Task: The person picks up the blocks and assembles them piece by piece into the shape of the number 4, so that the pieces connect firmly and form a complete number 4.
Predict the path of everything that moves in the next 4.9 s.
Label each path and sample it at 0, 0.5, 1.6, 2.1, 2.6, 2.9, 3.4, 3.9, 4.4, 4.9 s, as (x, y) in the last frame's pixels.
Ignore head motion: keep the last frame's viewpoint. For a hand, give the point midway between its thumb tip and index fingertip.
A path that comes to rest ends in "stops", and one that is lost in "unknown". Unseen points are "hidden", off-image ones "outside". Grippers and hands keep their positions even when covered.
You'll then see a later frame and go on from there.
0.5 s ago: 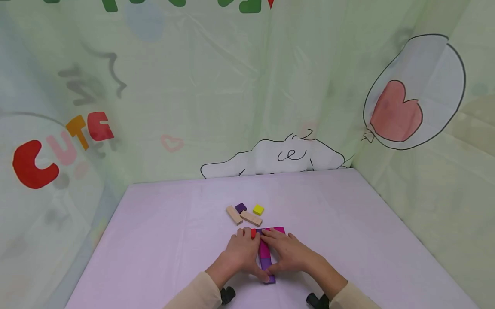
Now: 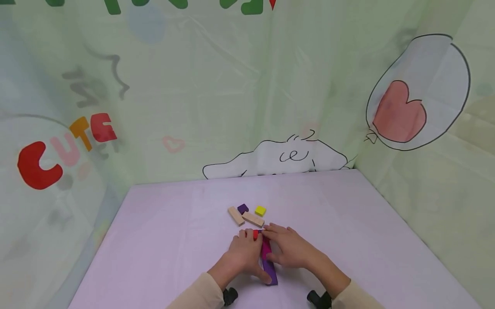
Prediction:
right hand: (275, 244) (271, 216) (264, 214) (262, 217) (267, 214) (270, 213) (270, 213) (270, 215) (270, 215) (267, 220)

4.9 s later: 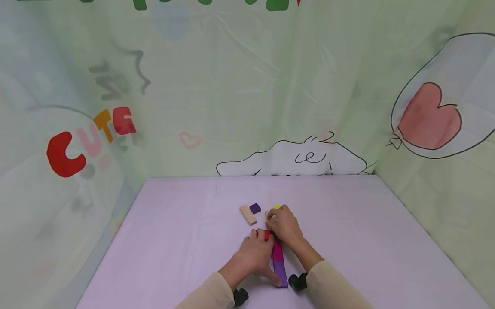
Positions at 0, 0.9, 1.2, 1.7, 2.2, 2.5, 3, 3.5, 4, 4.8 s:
right hand: (279, 222) (278, 222) (278, 223) (279, 223) (278, 223) (278, 223) (279, 223) (279, 223) (279, 223) (288, 211)

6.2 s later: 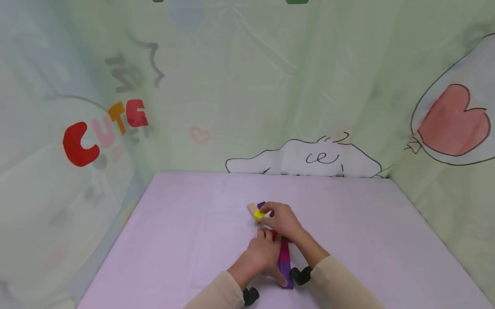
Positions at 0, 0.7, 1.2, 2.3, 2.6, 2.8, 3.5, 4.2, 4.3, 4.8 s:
yellow square block: (259, 215) (250, 226) (250, 228) (250, 230) stops
left hand: (294, 257) (293, 255) (293, 255) (295, 260) (294, 259) (294, 260) (294, 261) (266, 231) stops
right hand: (272, 216) (263, 226) (262, 229) (291, 231) (289, 247) (287, 249) stops

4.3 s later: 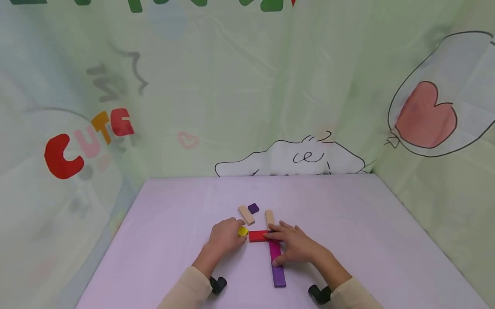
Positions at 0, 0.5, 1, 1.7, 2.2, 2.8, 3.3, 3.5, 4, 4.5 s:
left hand: (257, 232) (257, 234) (257, 234) (256, 227) (255, 209) (260, 217) (260, 213) (259, 213) (262, 215) (264, 216)

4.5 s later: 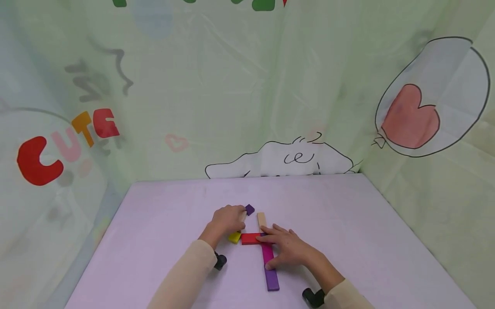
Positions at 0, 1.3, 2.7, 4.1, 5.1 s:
left hand: (256, 218) (257, 221) (264, 210) (263, 212) (253, 218)

